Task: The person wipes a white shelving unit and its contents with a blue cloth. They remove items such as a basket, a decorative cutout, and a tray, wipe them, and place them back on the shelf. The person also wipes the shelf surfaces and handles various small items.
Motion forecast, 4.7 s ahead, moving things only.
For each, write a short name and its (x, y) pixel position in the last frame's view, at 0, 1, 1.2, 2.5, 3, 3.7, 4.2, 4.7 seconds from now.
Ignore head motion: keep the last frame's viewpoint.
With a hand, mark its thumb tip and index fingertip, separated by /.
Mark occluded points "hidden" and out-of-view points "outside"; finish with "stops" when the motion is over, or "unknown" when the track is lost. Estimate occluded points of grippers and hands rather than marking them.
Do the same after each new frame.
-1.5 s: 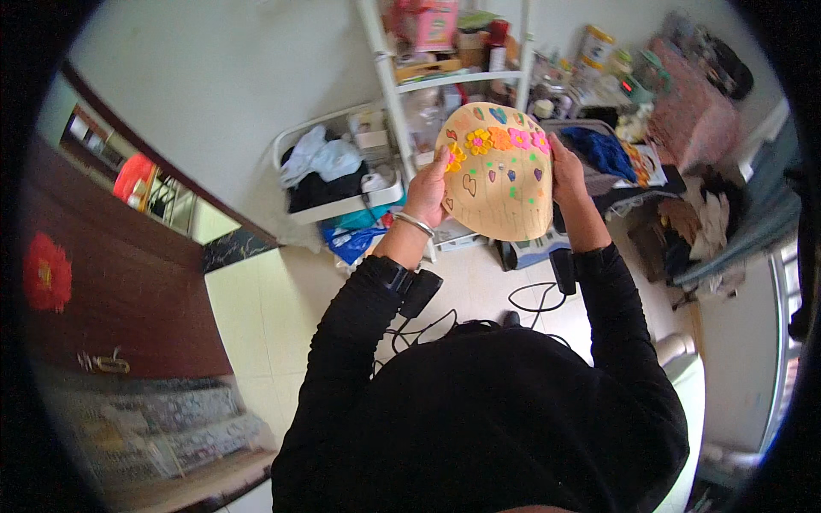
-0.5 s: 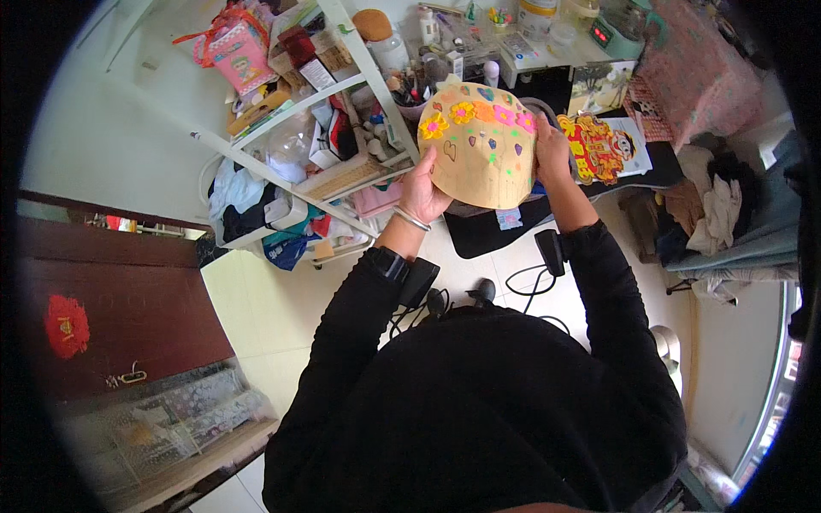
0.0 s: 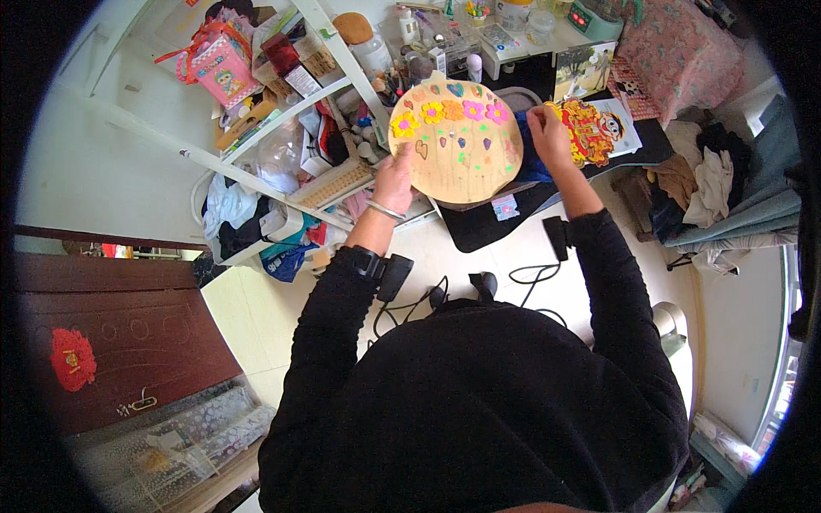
tan paper cutout with flower decorations: (455, 141) (441, 121) (406, 122) (441, 161) (407, 104) (604, 116) (587, 108) (589, 111)
blue cloth: (530, 151) (502, 153) (519, 135) (499, 128) (496, 130) (494, 131) (494, 131) (489, 115)
left hand: (410, 145)/(423, 142) (395, 117)/(414, 107) (372, 117)/(385, 108) (403, 167)/(409, 159) (387, 136)/(389, 119) (491, 145)/(492, 101) (419, 167)/(401, 151) (393, 172)/(397, 184)
right hand: (522, 119)/(531, 115) (492, 132)/(499, 112) (523, 107)/(537, 94) (475, 146)/(479, 123) (492, 114)/(503, 91) (630, 141)/(625, 145) (596, 121)/(615, 117) (486, 110)/(494, 85)

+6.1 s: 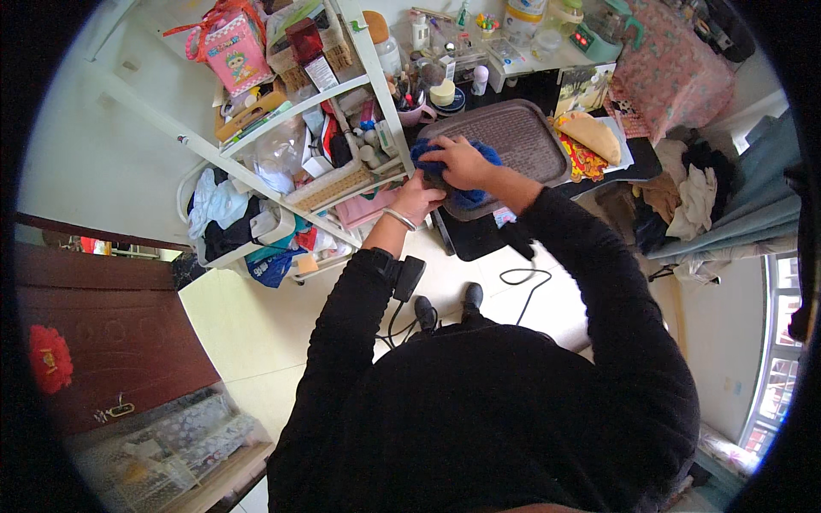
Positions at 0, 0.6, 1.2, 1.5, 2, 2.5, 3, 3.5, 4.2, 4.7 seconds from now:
blue cloth: (464, 173) (487, 159) (539, 173) (489, 166) (486, 172) (504, 198) (503, 177) (525, 160) (500, 184) (494, 187)
brown lidded storage basket: (498, 154) (493, 158) (491, 163) (500, 160) (504, 174) (515, 185) (512, 178) (500, 174) (506, 170) (500, 172)
left hand: (443, 192)/(436, 160) (421, 162)/(436, 163) (441, 174)/(434, 157) (461, 197)/(452, 174) (404, 164)/(420, 165) (456, 154)/(459, 154) (451, 194)/(439, 164) (432, 160)/(437, 144) (431, 150)/(431, 149) (430, 154)/(424, 148)
right hand: (445, 171)/(426, 161) (444, 149)/(437, 137) (530, 183)/(516, 187) (457, 182)/(435, 169) (441, 178)/(423, 165) (453, 201)/(435, 192) (459, 189)/(445, 182) (482, 142)/(484, 140) (453, 196)/(444, 176) (461, 214)/(449, 197)

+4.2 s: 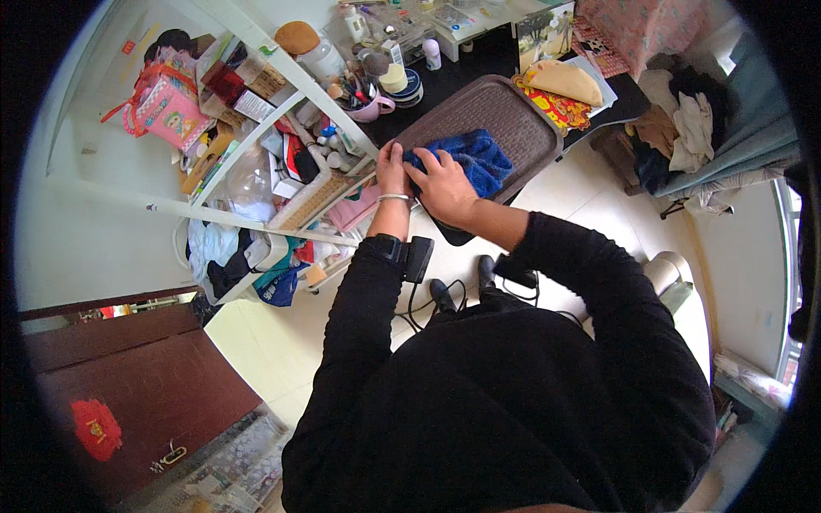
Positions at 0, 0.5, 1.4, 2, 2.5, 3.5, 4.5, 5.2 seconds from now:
blue cloth: (472, 162) (467, 166) (487, 122) (492, 133) (454, 124) (526, 154) (596, 148) (484, 110)
brown lidded storage basket: (477, 144) (472, 147) (453, 144) (452, 144) (450, 154) (456, 142) stops
left hand: (395, 142)/(396, 140) (395, 145)/(389, 140) (387, 131)/(383, 131) (379, 137)/(376, 136) (447, 164)/(416, 132) (461, 174)/(432, 143) (472, 199)/(457, 191) (403, 171)/(381, 166)
right hand: (426, 186)/(412, 167) (438, 203)/(421, 188) (513, 162)/(495, 165) (513, 176)/(494, 163) (459, 121)/(446, 87) (524, 143)/(530, 142) (627, 131)/(612, 125) (450, 115)/(449, 109)

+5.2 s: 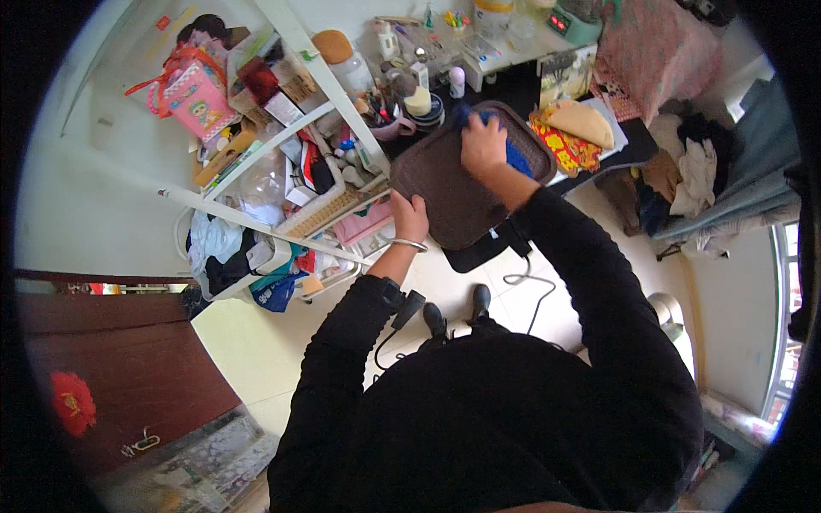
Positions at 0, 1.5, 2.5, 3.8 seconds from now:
blue cloth: (503, 144) (509, 142) (510, 155) (546, 254)
brown lidded storage basket: (471, 174) (476, 171) (477, 165) (489, 180)
left hand: (418, 195)/(396, 186) (425, 178)/(407, 169) (430, 180)/(437, 187) (463, 233)/(455, 204)
right hand: (470, 146)/(469, 139) (499, 125)/(493, 117) (518, 185)/(499, 174) (563, 252)/(554, 231)

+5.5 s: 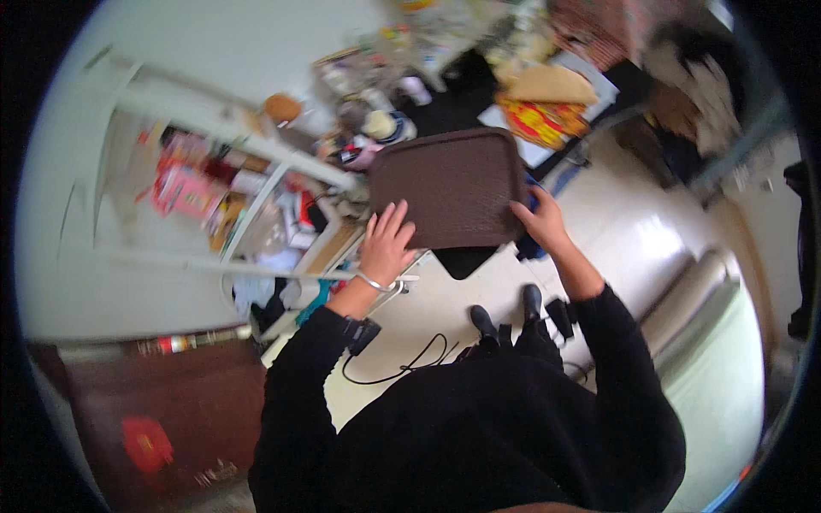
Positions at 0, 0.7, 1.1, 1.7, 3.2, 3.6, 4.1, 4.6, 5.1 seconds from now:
blue cloth: (530, 224) (534, 187) (558, 154) (488, 158) (373, 204) (408, 219) stops
brown lidded storage basket: (448, 189) (448, 180) (424, 200) (421, 230) (401, 173) stops
pink gift bag with red ribbon handles: (186, 191) (186, 191) (186, 191) (186, 191) (186, 191) (186, 190) (194, 177) (150, 226) (195, 283)
dark red carton: (237, 177) (237, 177) (237, 177) (237, 177) (237, 177) (237, 177) (237, 177) (230, 155) (222, 153)
left hand: (412, 250)/(410, 230) (451, 224)/(455, 218) (397, 253)/(407, 234) (378, 282)/(389, 264) (288, 264)/(295, 233) (178, 188)/(159, 178) (187, 179)/(171, 172) (136, 239)/(124, 241) (196, 329)/(177, 309)
right hand: (513, 205)/(522, 193) (522, 215)/(530, 192) (559, 163)/(558, 144) (482, 156)/(471, 140) (394, 218)/(375, 196) (394, 209)/(391, 179) (244, 198)/(238, 150) (236, 169)/(220, 145) (226, 175)/(212, 135)

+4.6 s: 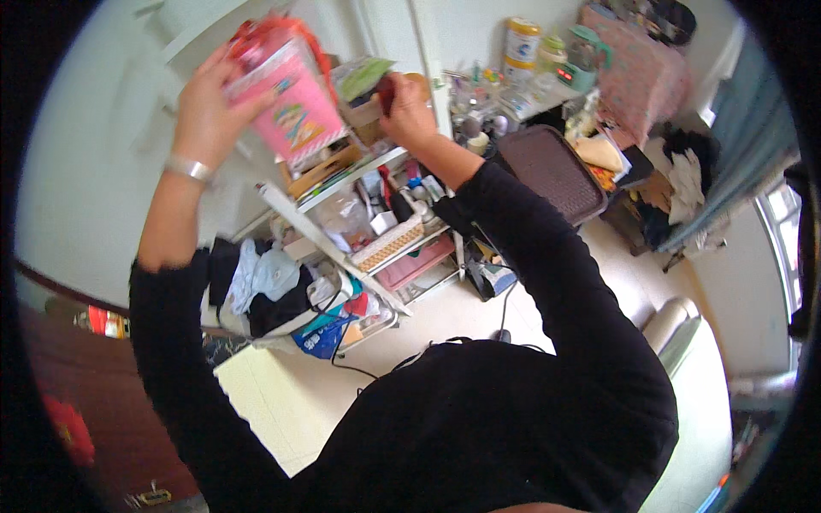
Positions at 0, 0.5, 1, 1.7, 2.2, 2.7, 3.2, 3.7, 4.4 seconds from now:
pink gift bag with red ribbon handles: (289, 92) (331, 191) (436, 181) (628, 114) (637, 115) (621, 112) stops
dark red carton: (389, 94) (408, 83) (623, 98) (645, 137) (636, 140) (638, 140) (641, 149) hidden hidden
left hand: (263, 90)/(235, 83) (309, 256)/(296, 212) (412, 241)/(415, 193) (630, 123)/(627, 115) (645, 137)/(641, 129) (625, 127)/(621, 120) (622, 129)/(619, 115) (646, 126)/(641, 138) (443, 240)/(477, 206)
right hand: (384, 110)/(390, 77) (395, 105)/(413, 61) (602, 104)/(634, 78) (640, 143)/(651, 128) (631, 146)/(641, 131) (633, 145)/(645, 129) (635, 150)/(654, 136) (668, 149)/(662, 145) (475, 272)/(449, 207)

